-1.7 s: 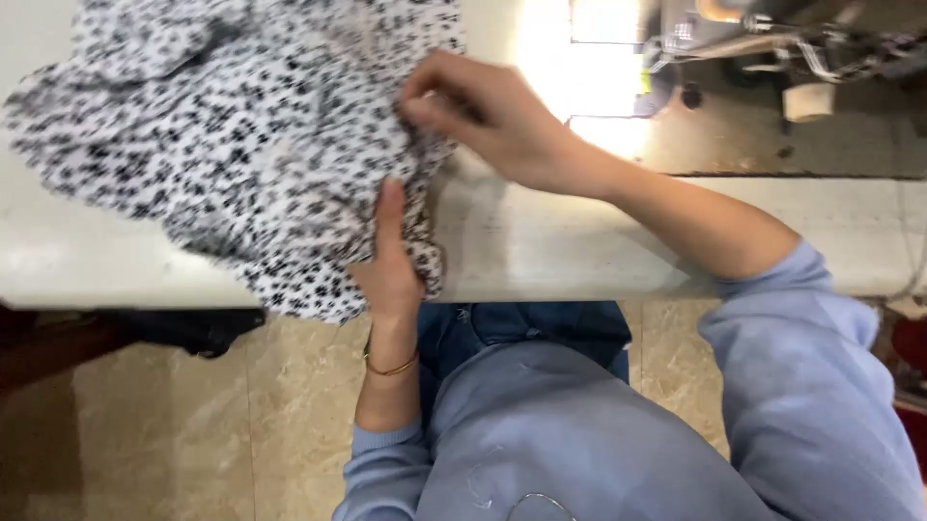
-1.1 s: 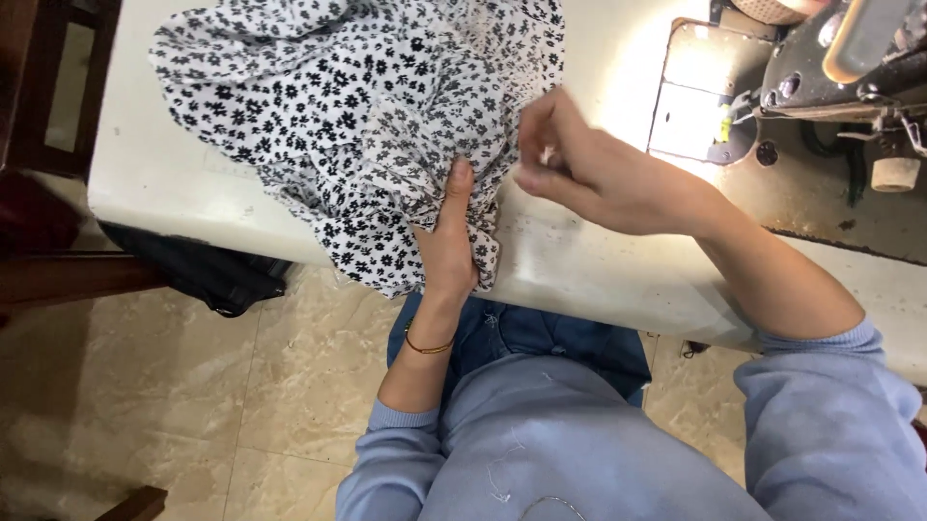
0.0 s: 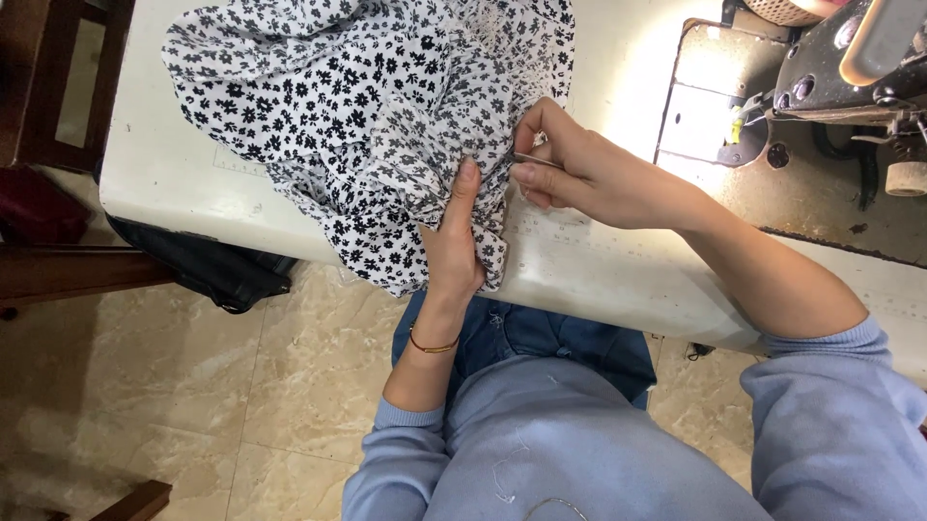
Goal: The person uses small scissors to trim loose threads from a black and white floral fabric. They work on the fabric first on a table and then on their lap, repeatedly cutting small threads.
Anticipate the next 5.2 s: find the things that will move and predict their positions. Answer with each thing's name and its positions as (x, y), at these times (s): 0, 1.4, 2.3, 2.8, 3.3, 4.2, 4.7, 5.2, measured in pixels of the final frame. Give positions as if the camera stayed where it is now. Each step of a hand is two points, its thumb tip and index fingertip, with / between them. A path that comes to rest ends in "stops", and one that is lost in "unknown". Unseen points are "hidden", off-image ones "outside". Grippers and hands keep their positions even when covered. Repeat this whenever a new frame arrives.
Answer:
small dark thread scissors: (539, 161) (586, 135) (683, 48) (715, 25) (535, 178) (523, 170) (527, 173) (558, 162)
left hand: (490, 136)/(450, 161) (476, 176)/(472, 165) (414, 223)/(450, 175) (439, 180)/(440, 152) (462, 171)/(452, 153) (492, 183)/(468, 156) (480, 173)/(449, 150) (476, 181)/(471, 156)
right hand: (518, 172)/(515, 160) (535, 144)/(566, 144) outside/(648, 57) outside/(676, 30) (517, 185)/(486, 153) (509, 181)/(496, 160) (512, 186)/(489, 148) (523, 168)/(515, 123)

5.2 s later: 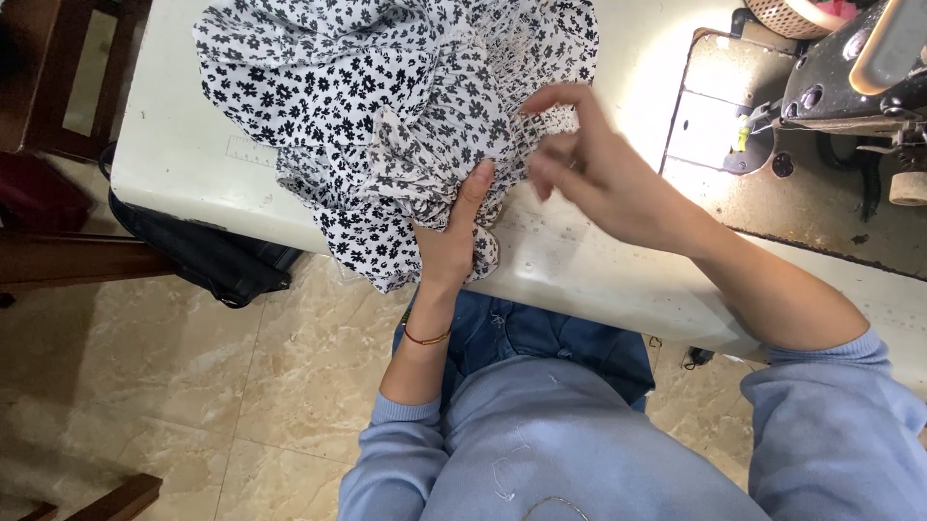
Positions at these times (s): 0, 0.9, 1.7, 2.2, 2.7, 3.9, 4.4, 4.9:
black and white floral fabric: (395, 119) (403, 118) (411, 112) (415, 114) stops
small dark thread scissors: (568, 162) (692, 69) (608, 99) (566, 145) (550, 169) (609, 99) (537, 158) (538, 152)
left hand: (485, 180)/(480, 155) (479, 170)/(474, 146) (440, 152)/(446, 146) (495, 180)/(492, 169) (483, 196)/(489, 197) (488, 171)/(479, 157) (490, 172)/(483, 155) (494, 169)/(484, 152)
right hand: (533, 167)/(527, 122) outside/(716, 23) (563, 90)/(568, 68) (523, 135)/(532, 134) (499, 170)/(511, 139) (560, 93)/(579, 81) (526, 168)/(508, 138) (526, 164)/(514, 140)

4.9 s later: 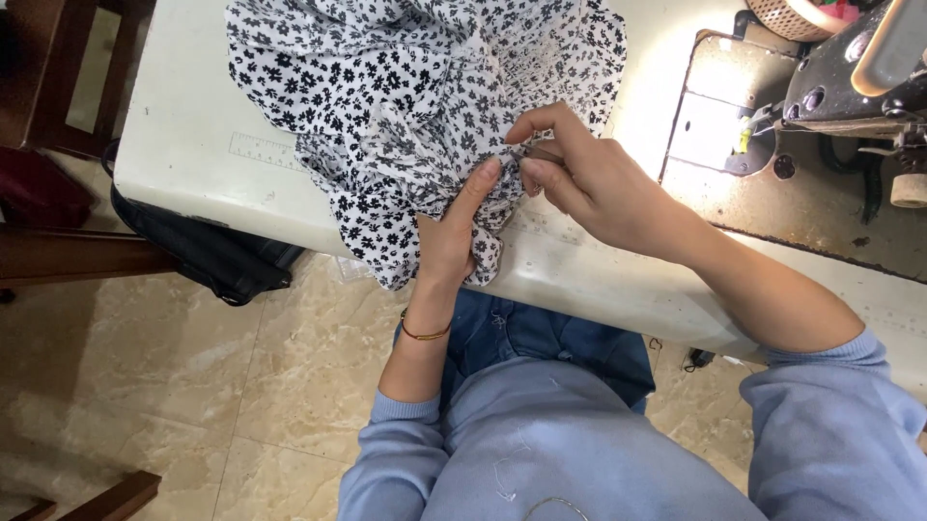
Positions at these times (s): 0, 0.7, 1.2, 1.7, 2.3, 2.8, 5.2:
black and white floral fabric: (423, 116) (428, 116) (439, 121) (442, 124) (440, 123) (426, 121) (515, 123)
small dark thread scissors: (542, 152) (551, 151) (660, 53) (601, 112) (661, 88) (650, 83) hidden
left hand: (497, 168)/(487, 151) (499, 168)/(491, 162) (484, 192)/(493, 187) (478, 202)/(489, 200) (511, 187)/(481, 136) (442, 157)/(421, 133) (471, 153)/(468, 142)
right hand: (529, 164)/(518, 140) (517, 158)/(529, 132) (622, 37)/(629, 51) (588, 93)/(572, 95) (648, 20)/(645, 42) (623, 65)/(631, 63) outside/(685, 0)

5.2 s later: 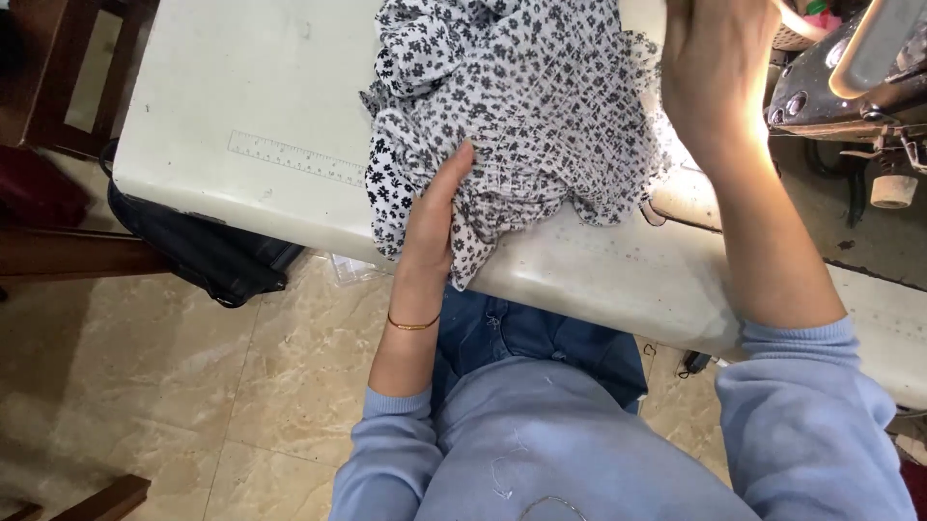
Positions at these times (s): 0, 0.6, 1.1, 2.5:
black and white floral fabric: (514, 123) (496, 128) (503, 124) (489, 159)
small dark thread scissors: hidden (618, 83) (623, 92) (590, 130)
left hand: (471, 151)/(468, 142) (477, 173)/(448, 171) (428, 146)/(410, 160) (441, 146)/(454, 132)
right hand: outside/(680, 7) (586, 57)/(574, 56) (573, 77)/(573, 94) (518, 177)/(529, 132)

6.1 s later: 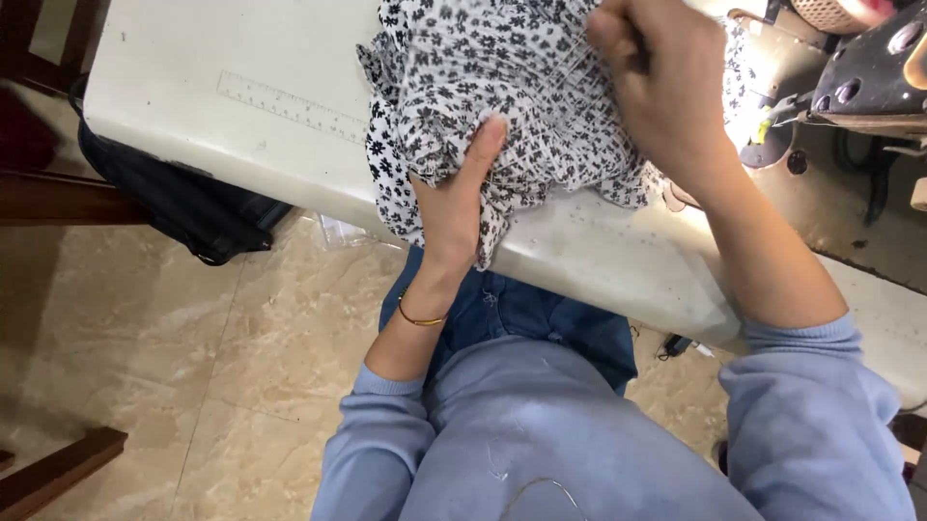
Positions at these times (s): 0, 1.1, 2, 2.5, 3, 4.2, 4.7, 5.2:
black and white floral fabric: (521, 104) (524, 97) (524, 88) (520, 90) (527, 90) (529, 147) (520, 230) (485, 265)
small dark thread scissors: (637, 51) hidden (564, 140) (554, 124) (560, 110) (766, 88) (664, 298) (740, 401)
left hand: (504, 137)/(481, 103) (501, 140)/(473, 115) (500, 129)/(463, 127) (515, 142)/(471, 108) (522, 168)/(527, 148) (467, 229)/(456, 191) (464, 284)/(480, 268) (456, 291)/(466, 268)
right hand: (609, 22)/(617, 52) (635, 22)/(667, 29) (547, 135)/(533, 109) (550, 130)/(533, 104) (549, 117)/(554, 115) (834, 2)/(769, 69) (625, 300)/(623, 259) (735, 389)/(733, 350)

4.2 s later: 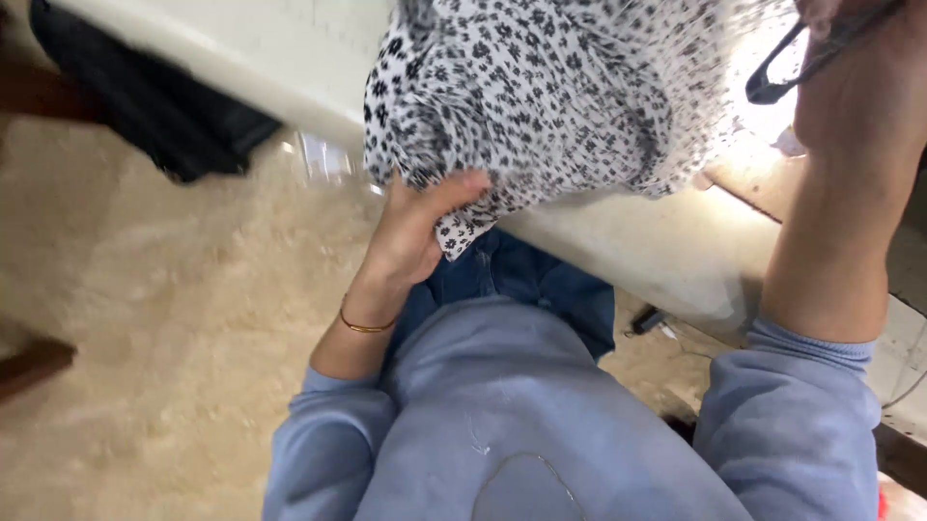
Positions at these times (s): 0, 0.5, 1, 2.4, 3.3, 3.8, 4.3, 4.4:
black and white floral fabric: (550, 98) (529, 190) (488, 225) (495, 240) (524, 354) (520, 374) (535, 371) (536, 366)
small dark thread scissors: (818, 51) (677, 270) (733, 378) (795, 348) (635, 428) (625, 422) (629, 412) (635, 412)
left hand: (476, 183)/(465, 141) (466, 242)/(482, 227) (455, 250)/(467, 227) (487, 271)/(472, 222) (548, 337)/(544, 305) (561, 364)/(565, 349) (573, 362)/(572, 357) (577, 360)/(578, 356)
right hand: outside/(824, 30) (636, 270)/(640, 228) (730, 366)/(732, 328) (865, 388)/(829, 383) (615, 404)/(621, 393) (605, 385)/(623, 381) (610, 374)/(631, 377) (621, 375)/(635, 377)

